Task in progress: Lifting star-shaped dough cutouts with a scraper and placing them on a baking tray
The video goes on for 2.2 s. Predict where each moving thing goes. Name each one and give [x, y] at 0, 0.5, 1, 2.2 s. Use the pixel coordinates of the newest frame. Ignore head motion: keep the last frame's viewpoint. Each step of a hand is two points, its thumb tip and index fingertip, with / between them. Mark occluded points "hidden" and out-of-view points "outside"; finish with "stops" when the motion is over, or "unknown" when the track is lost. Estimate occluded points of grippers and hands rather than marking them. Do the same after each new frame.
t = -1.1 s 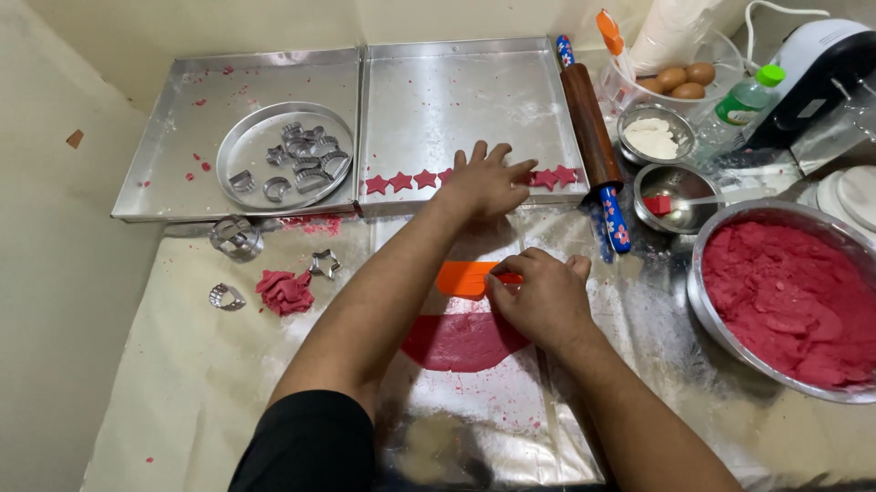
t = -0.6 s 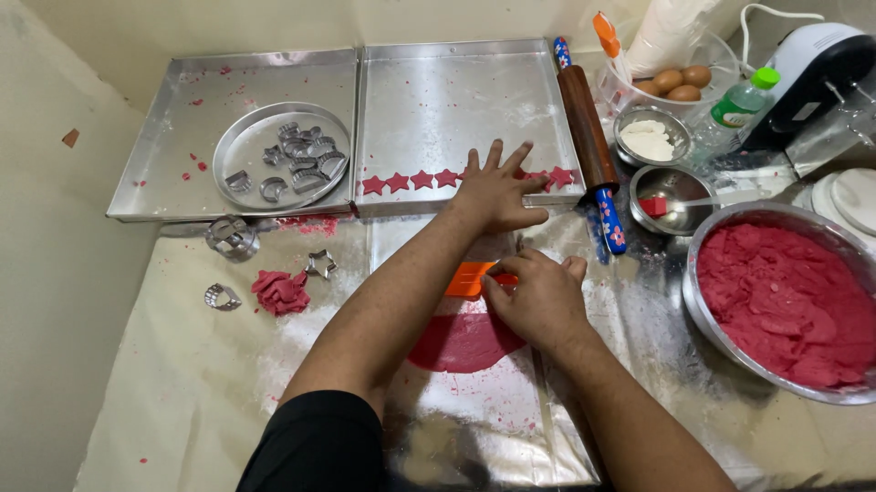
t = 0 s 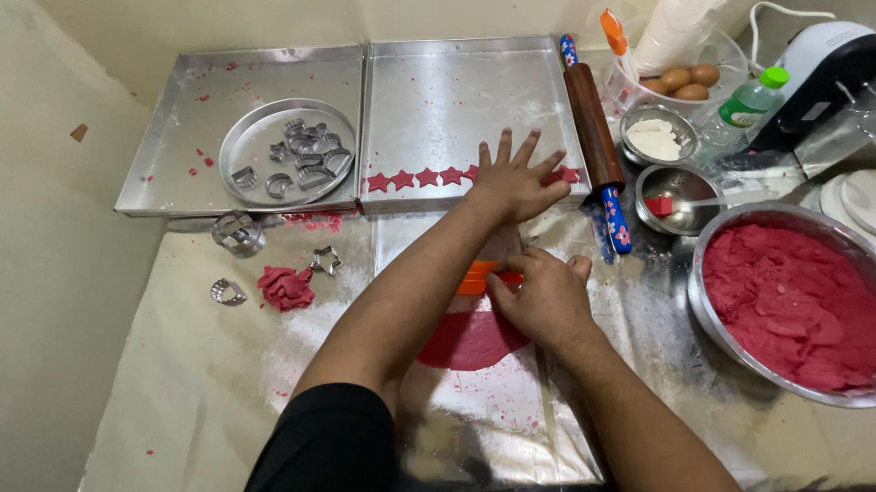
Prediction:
orange plastic scraper: [482, 279] [478, 273] [534, 240] [596, 328]
left hand: [574, 182]/[561, 156] [429, 206]/[400, 163] [374, 256]/[386, 231] [373, 270]/[379, 254]
right hand: [494, 281]/[500, 273] [495, 274]/[497, 271] [548, 241]/[556, 232] [611, 330]/[633, 322]

